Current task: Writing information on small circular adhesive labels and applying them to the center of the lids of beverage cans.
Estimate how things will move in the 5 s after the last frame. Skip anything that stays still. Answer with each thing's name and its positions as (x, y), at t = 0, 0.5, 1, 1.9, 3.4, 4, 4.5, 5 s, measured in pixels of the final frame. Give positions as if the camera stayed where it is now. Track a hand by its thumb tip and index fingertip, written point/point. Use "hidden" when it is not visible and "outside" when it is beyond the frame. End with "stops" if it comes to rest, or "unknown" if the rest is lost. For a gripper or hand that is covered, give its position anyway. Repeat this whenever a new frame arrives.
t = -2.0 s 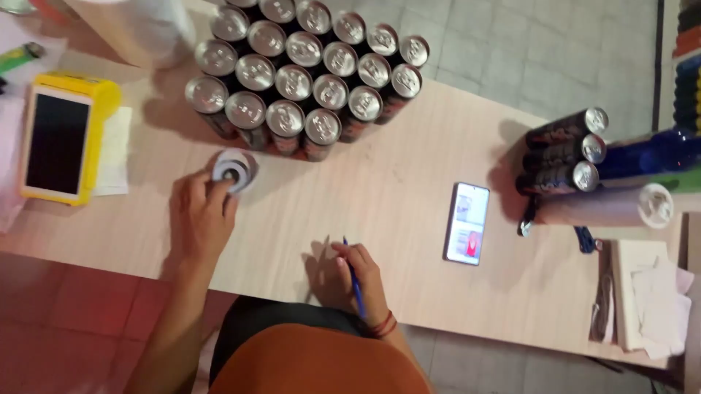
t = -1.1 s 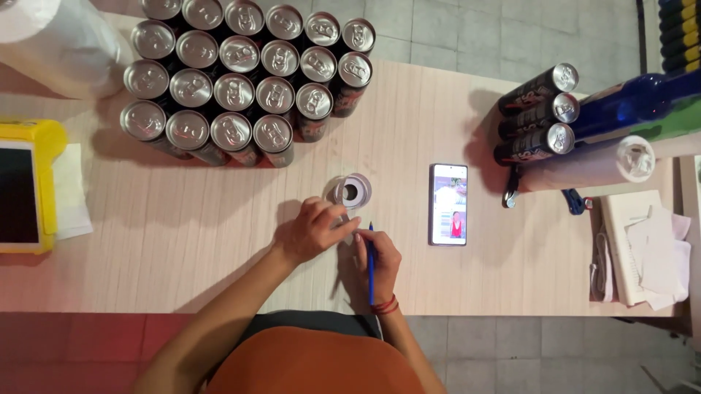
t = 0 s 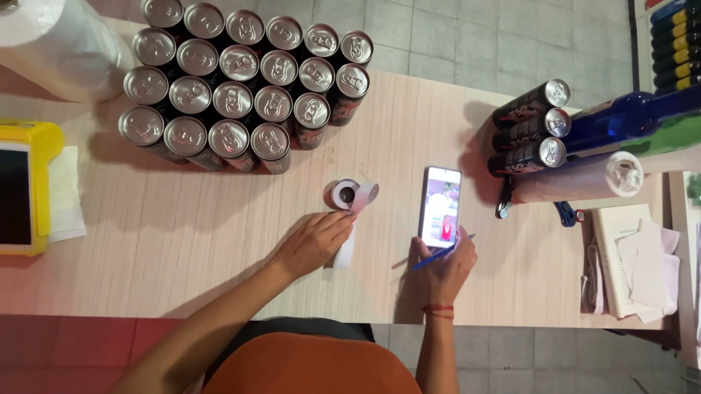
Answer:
blue pen: (441, 254) (416, 176) (397, 158) (403, 222) (381, 234) stops
smartphone: (441, 208) (410, 133) (403, 120) stops
right hand: (414, 239)/(458, 227) (388, 168)/(432, 149) (366, 149)/(401, 124) (398, 197)/(405, 189) (354, 213)/(360, 215) stops

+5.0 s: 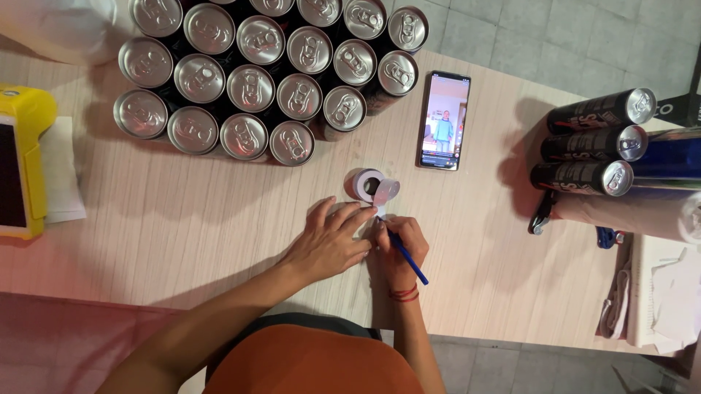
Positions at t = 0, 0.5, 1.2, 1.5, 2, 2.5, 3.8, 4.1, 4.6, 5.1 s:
blue pen: (402, 250) (405, 251) (406, 251) (406, 251) (435, 252) (409, 194) (409, 199) stops
left hand: (367, 250)/(362, 243) (369, 250)/(363, 243) (369, 250)/(364, 243) (370, 249)/(364, 243) (371, 248)/(372, 238) (367, 251)/(366, 242) (377, 220)/(373, 199) (377, 218)/(371, 200) (378, 222)/(376, 200) (380, 224)/(378, 200)
right hand: (381, 219)/(384, 230) (382, 219)/(386, 230) (387, 222)/(390, 232) (386, 221)/(390, 232) (409, 221)/(404, 230) (387, 226)/(395, 217) (387, 233)/(381, 232) (385, 233)/(379, 234) (380, 231)/(373, 229) (381, 233)/(373, 232)

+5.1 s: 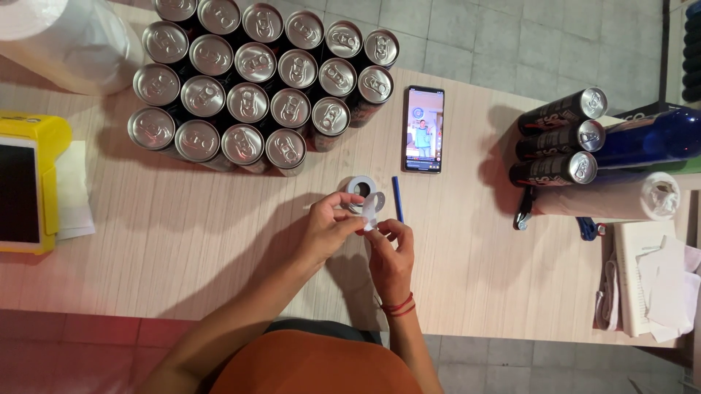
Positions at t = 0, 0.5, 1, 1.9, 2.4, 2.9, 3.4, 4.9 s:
black beverage can: (286, 151) (286, 151) (286, 151) (291, 152) (312, 180) (331, 228) (330, 236) (404, 222)
left hand: (370, 222)/(368, 201) (364, 216)/(358, 197) (366, 222)/(361, 202) (298, 170)/(289, 142) (336, 191)/(307, 174) (359, 191)/(332, 188) (360, 197)/(330, 195) (404, 274)/(399, 192)
right hand: (373, 232)/(365, 231) (380, 235)/(374, 236) (371, 235)/(366, 233) (361, 239)/(359, 242) (352, 240)/(351, 238) (356, 220)/(349, 225) (347, 222)/(346, 223) (390, 232)/(413, 216)

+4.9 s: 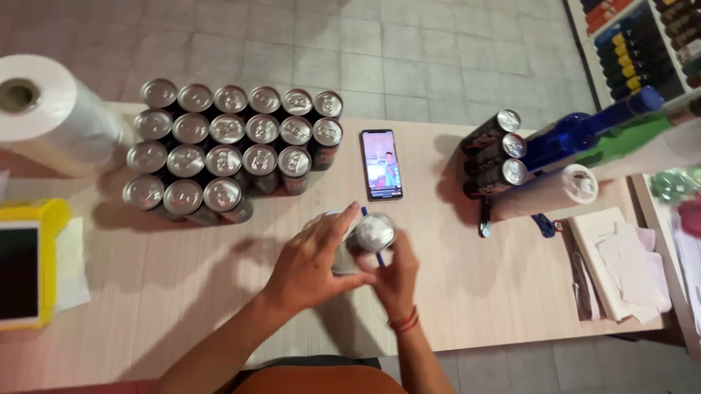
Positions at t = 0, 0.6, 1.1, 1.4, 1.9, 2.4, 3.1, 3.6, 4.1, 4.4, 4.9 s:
roll of white adhesive labels: (342, 254) (342, 254) (342, 254) (342, 254) (342, 254) (342, 254) (333, 224) (333, 224) (324, 214) (325, 213) (324, 207)
blue pen: (372, 235) (372, 235) (372, 235) (372, 235) (372, 235) (359, 231) (352, 286) (355, 288) (361, 292) stops
black beverage can: (371, 239) (459, 133) (466, 128) (464, 124) (465, 130) stops
left hand: (375, 280)/(354, 207) (333, 288)/(336, 275) (331, 299)/(335, 289) (333, 299)/(337, 289) (329, 303)/(332, 293) (308, 271)/(325, 260) (330, 263)/(327, 265) (330, 250)/(326, 251) (321, 236)/(324, 236) (337, 250)/(324, 240) (333, 244)/(334, 217)
right hand: (360, 249)/(377, 231) (443, 136)/(467, 131) (450, 134)/(469, 139) (464, 112)/(495, 100) (461, 117)/(487, 100) (363, 243)/(370, 251) (347, 276)/(342, 280) (354, 276)/(348, 279) (363, 280)/(356, 288) (360, 284)/(354, 284) (356, 287)/(353, 288)

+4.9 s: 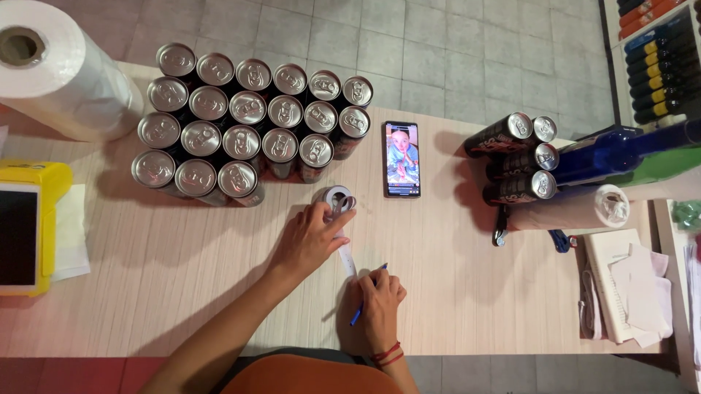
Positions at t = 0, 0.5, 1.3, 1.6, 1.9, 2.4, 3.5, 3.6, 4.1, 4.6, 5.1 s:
blue pen: (367, 295) (366, 295) (375, 292) (361, 270) (359, 263) stops
left hand: (343, 239)/(348, 212) (340, 238)/(339, 207) (337, 236)/(329, 201) stops
right hand: (361, 285)/(358, 286) (361, 288)/(359, 295) (370, 275)/(363, 276) (354, 255)/(351, 246) (337, 247)/(342, 244) (339, 247)/(342, 250) (339, 244)/(342, 248) (338, 245)/(342, 249) (346, 241)/(345, 241) (340, 245)/(346, 248) (339, 243)/(343, 248)

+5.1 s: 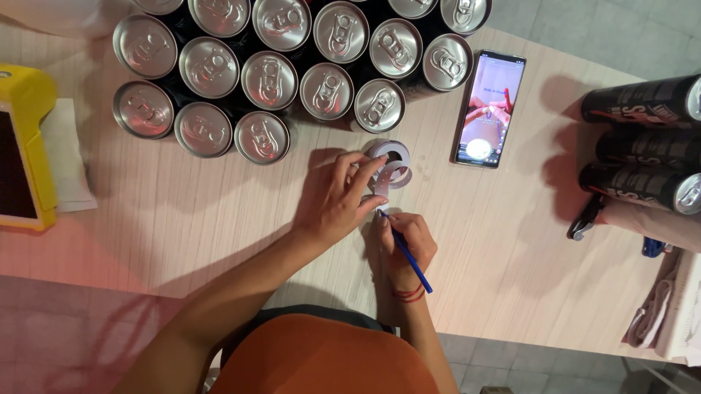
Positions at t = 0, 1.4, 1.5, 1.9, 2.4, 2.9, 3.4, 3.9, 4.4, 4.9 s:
blue pen: (406, 252) (405, 251) (405, 251) (407, 253) (406, 252) (442, 254) (418, 177) stops
left hand: (383, 198)/(384, 161) (383, 197)/(385, 161) (383, 197)/(385, 161) (383, 197)/(385, 162) (383, 197)/(385, 161) (383, 199)/(384, 160) (386, 202)/(373, 153) (382, 207)/(371, 164) stops
right hand: (383, 219)/(387, 225) (385, 216)/(388, 224) (385, 215)/(388, 223) (386, 220)/(389, 227) (388, 218)/(391, 226) (422, 226)/(416, 232) (389, 219)/(403, 208) (382, 225)/(390, 212) (385, 225)/(383, 222) (387, 235)/(381, 234)

